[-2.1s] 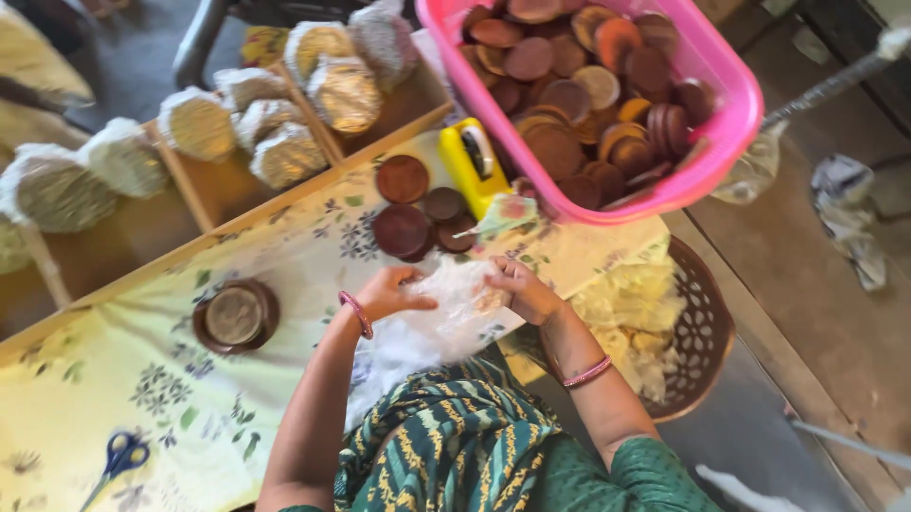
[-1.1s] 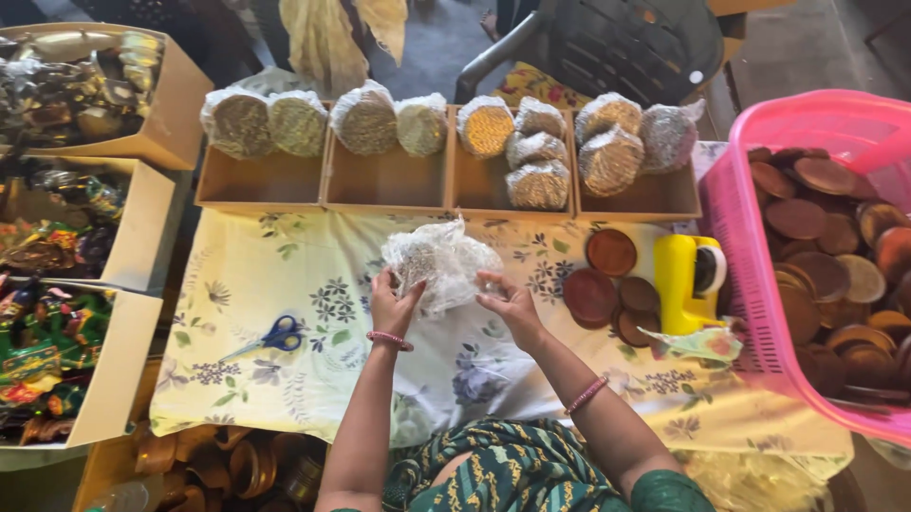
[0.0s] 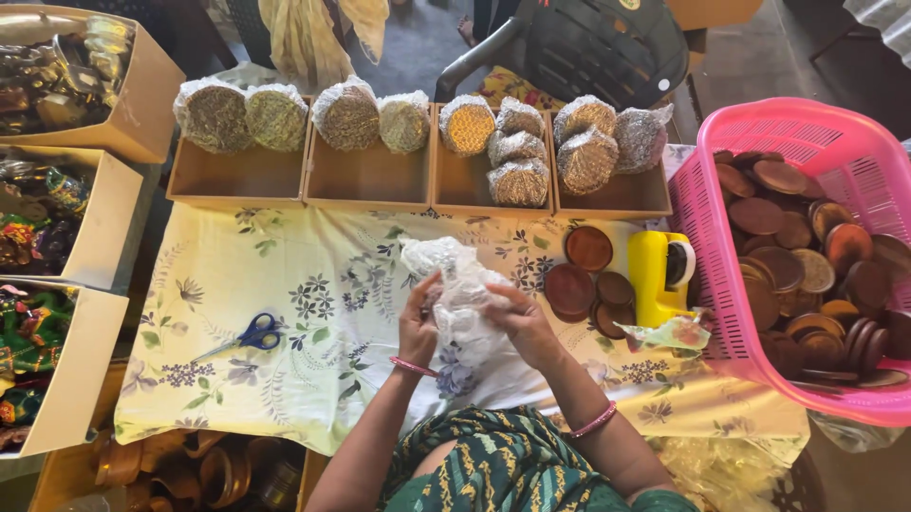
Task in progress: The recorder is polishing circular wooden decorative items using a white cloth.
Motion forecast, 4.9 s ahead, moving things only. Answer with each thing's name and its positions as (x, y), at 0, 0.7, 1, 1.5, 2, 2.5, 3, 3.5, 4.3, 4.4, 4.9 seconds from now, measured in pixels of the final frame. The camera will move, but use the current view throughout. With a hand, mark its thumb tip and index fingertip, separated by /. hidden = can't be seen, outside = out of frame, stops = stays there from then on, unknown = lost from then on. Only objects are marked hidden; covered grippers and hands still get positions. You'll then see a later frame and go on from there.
clear bubble wrap sheet: (455, 292) (467, 277) (468, 287) (461, 286) (470, 285) (463, 280) (456, 290) (469, 311) (467, 296) (468, 296) (479, 295)
left hand: (440, 308)/(438, 278) (434, 318)/(425, 271) (447, 322)/(438, 278) (432, 296)/(423, 282) (446, 324)/(415, 283) (438, 312)/(399, 293) (458, 322)/(458, 326) (474, 346)/(486, 327) (416, 304)/(401, 298) (416, 310)/(408, 304) (437, 322)/(432, 297)
right hand: (498, 312)/(495, 280) (521, 304)/(514, 293) (519, 295)/(516, 289) (521, 301)/(510, 292) (513, 324)/(519, 288) (498, 303)/(507, 282) (488, 337)/(496, 301) (522, 272)/(511, 264) (533, 309)/(535, 293) (536, 300)/(534, 290) (551, 287)/(548, 272)

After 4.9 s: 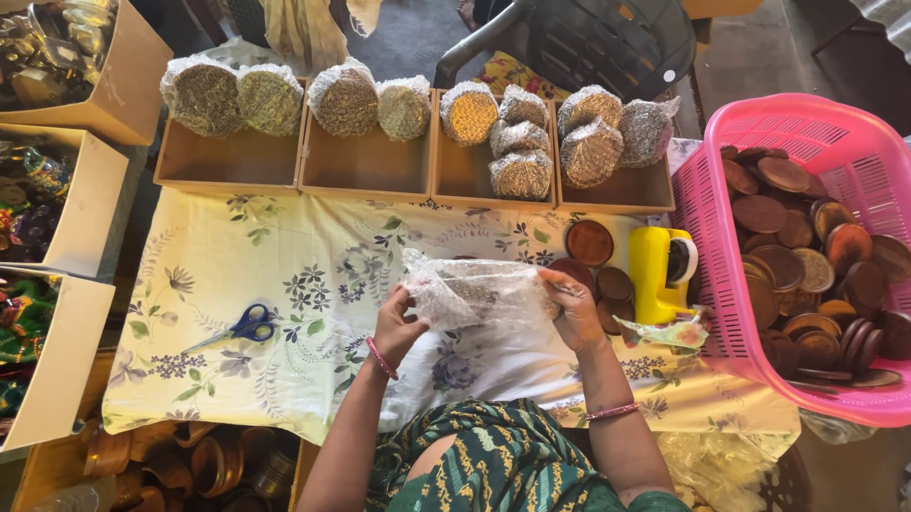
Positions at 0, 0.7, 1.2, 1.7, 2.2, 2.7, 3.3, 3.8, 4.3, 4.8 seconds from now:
clear bubble wrap sheet: (477, 293) (461, 294) (461, 283) (457, 279) (456, 284) (465, 288) (471, 292) (469, 287) (473, 294) (477, 287)
left hand: (433, 320)/(429, 294) (409, 312)/(420, 305) (420, 332)/(429, 281) (428, 331)/(459, 303) (453, 319)/(448, 302) (456, 343)/(450, 261) (460, 345)/(451, 273) (444, 294)/(437, 291) (408, 308)/(400, 291) (479, 303)/(474, 280)
right hand: (550, 286)/(548, 271) (514, 310)/(511, 280) (497, 301)/(513, 266) (487, 314)/(478, 266) (469, 329)/(477, 253) (474, 330)/(481, 254) (489, 364)/(503, 280) (482, 313)/(499, 280) (519, 299)/(519, 280) (506, 297)/(504, 277)

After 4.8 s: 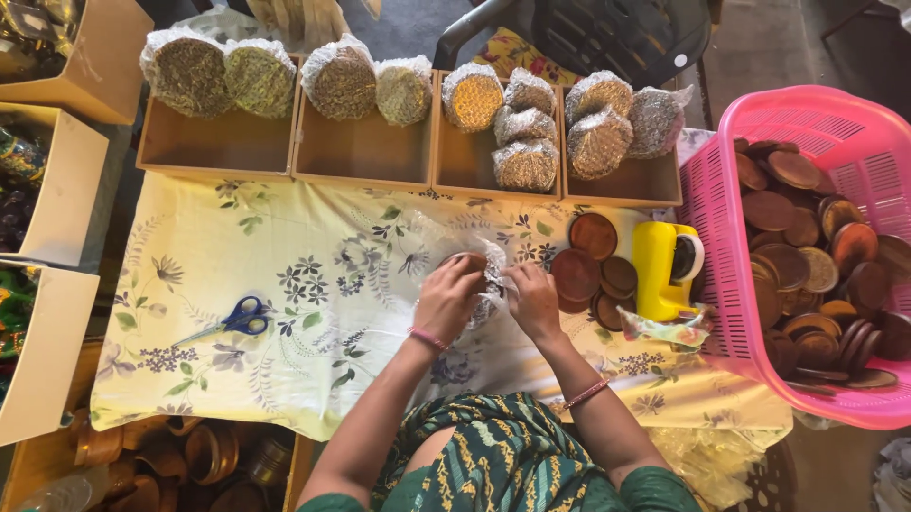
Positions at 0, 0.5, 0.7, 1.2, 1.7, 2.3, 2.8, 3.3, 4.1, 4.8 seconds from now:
clear bubble wrap sheet: (477, 277) (490, 263) (481, 257) (479, 240) (475, 237) (481, 243) (483, 249) (471, 275) (476, 252) (471, 269)
left hand: (479, 294)/(474, 270) (501, 310)/(487, 258) (500, 307)/(490, 261) (495, 305)/(490, 259) (499, 299)/(489, 258) (498, 299)/(487, 258) (505, 301)/(488, 253) (495, 350)/(492, 332) (456, 229)/(448, 234) (465, 283)/(471, 266)
right hand: (506, 288)/(505, 269) (527, 256)/(530, 247) (513, 254)/(509, 231) (500, 235)/(506, 234) (497, 239)/(495, 235) (499, 226)/(503, 226) (494, 269)/(504, 249) (500, 256)/(503, 248) (460, 301)/(467, 280) (502, 250)/(501, 228)

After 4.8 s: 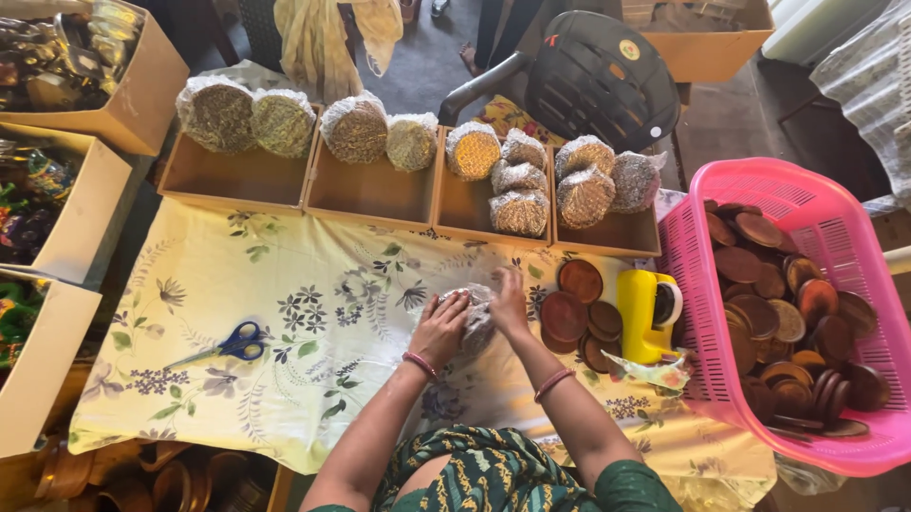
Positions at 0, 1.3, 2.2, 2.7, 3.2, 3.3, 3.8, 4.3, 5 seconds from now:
left hand: (461, 323)/(468, 307) (476, 355)/(463, 302) (473, 356)/(467, 315) (476, 349)/(467, 318) (477, 348)/(466, 296) (476, 349)/(467, 296) (480, 353)/(483, 315) (480, 348)/(480, 324) (473, 348)/(466, 313)
right hand: (497, 294)/(497, 273) (473, 329)/(467, 317) (491, 315)/(504, 293) (476, 308)/(478, 293) (478, 324)/(481, 306) (477, 323)/(484, 293) (495, 340)/(486, 328) (504, 321)/(501, 310) (475, 340)/(474, 314)

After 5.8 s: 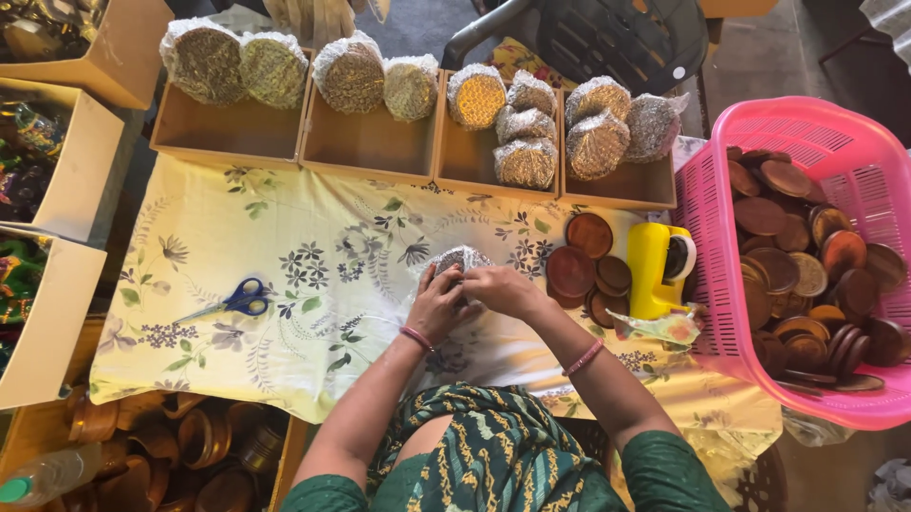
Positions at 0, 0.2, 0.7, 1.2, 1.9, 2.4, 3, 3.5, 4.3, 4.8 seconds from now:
clear bubble wrap sheet: (455, 270) (453, 275) (459, 272) (466, 284) (471, 281) (468, 281) (463, 275) (458, 286) stops
left hand: (479, 313)/(469, 284) (476, 297)/(464, 284) (469, 296)/(461, 284) (458, 284)/(408, 260) (465, 299)/(458, 288) (463, 301)/(461, 286) (482, 320)/(460, 281) stops
right hand: (474, 290)/(468, 287) (467, 283)/(460, 267) (472, 288)/(461, 245) (470, 291)/(496, 276) (492, 273)/(493, 273) (482, 250)/(491, 242) (458, 238)/(458, 240) (473, 276)/(469, 269) (460, 259)/(460, 263) (472, 245)/(468, 253)

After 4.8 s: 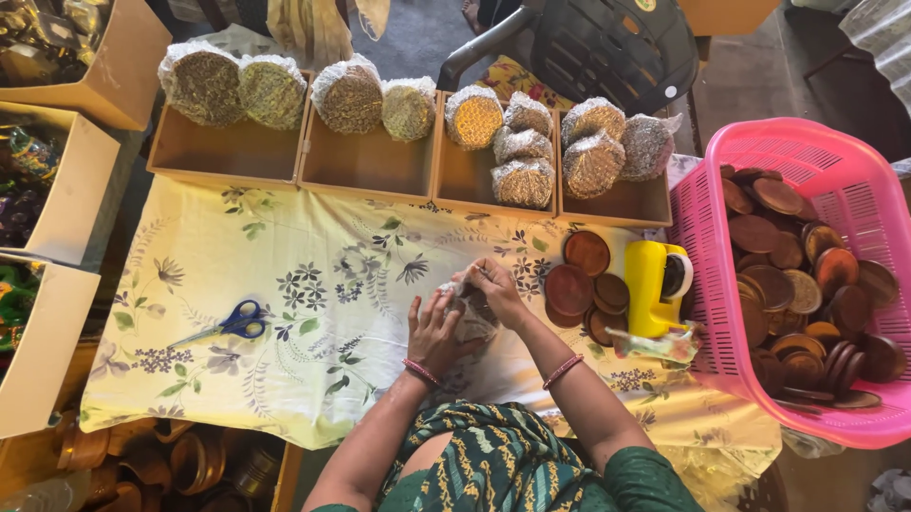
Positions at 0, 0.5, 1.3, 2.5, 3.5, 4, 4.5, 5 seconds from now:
crumpled green patterned wrapper: (656, 344) (656, 344) (656, 344) (649, 330) hidden hidden hidden (683, 352)
right hand: (471, 266)/(468, 274) (467, 309)/(464, 303) (469, 312)/(462, 302) (654, 328)/(692, 313) (664, 328)/(677, 310) (666, 299)/(660, 302) (659, 325)/(655, 328) (542, 325)/(535, 326)

